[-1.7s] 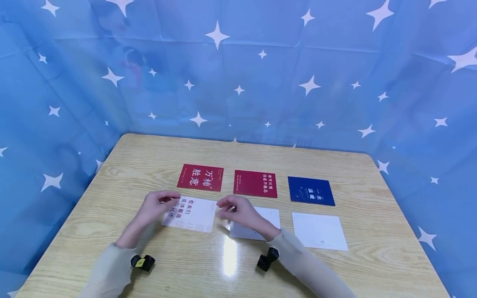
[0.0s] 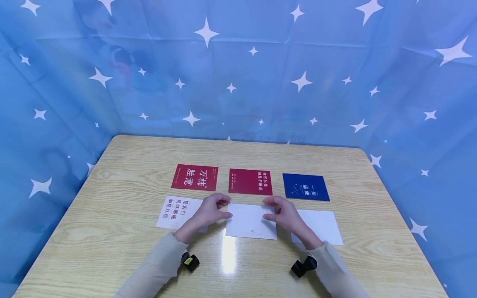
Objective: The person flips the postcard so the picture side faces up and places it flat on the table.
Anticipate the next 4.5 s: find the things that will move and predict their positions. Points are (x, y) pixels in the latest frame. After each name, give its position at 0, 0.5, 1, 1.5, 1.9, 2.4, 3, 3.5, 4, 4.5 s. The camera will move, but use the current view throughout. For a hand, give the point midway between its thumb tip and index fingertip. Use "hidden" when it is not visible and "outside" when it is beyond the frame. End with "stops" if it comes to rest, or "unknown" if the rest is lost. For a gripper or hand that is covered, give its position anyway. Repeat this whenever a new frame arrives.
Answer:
white postcard with four columns of thin red text: (251, 221) (251, 221) (251, 221) (251, 221) (251, 221) (251, 222) (250, 214) (251, 212) (250, 211) (250, 207)
right hand: (269, 210) (270, 212) (271, 213) (271, 213) (271, 213) (275, 217) (280, 215) (280, 213) stops

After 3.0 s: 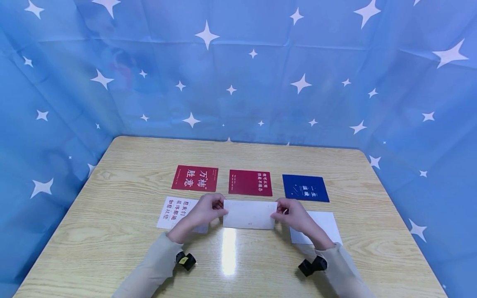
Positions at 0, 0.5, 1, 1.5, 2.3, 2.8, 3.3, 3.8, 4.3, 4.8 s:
left hand: (232, 211) (233, 209) (231, 209) (233, 210) (233, 214) (234, 215) (234, 214) (237, 211) (263, 206) (292, 210)
right hand: (280, 216) (280, 214) (280, 213) (278, 211) (275, 217) (275, 221) (275, 223) (278, 217) (297, 210) (315, 209)

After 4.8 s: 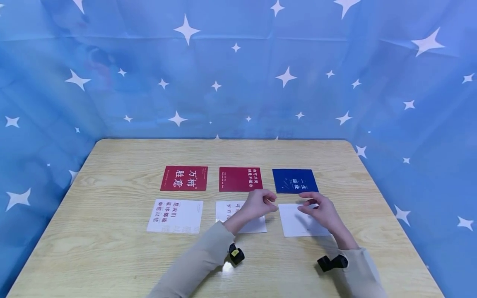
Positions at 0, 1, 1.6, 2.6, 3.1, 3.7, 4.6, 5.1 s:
white postcard with bold and outlined red text: (304, 220) (308, 219) (308, 218) (309, 218) (309, 210) (309, 209) (307, 213) (306, 214)
left hand: (283, 204) (291, 210) (289, 212) (289, 213) (294, 206) (295, 208) (294, 215) (293, 216)
right hand: (305, 202) (320, 207) (320, 208) (330, 213) (336, 209) (340, 211) (334, 218) (334, 218)

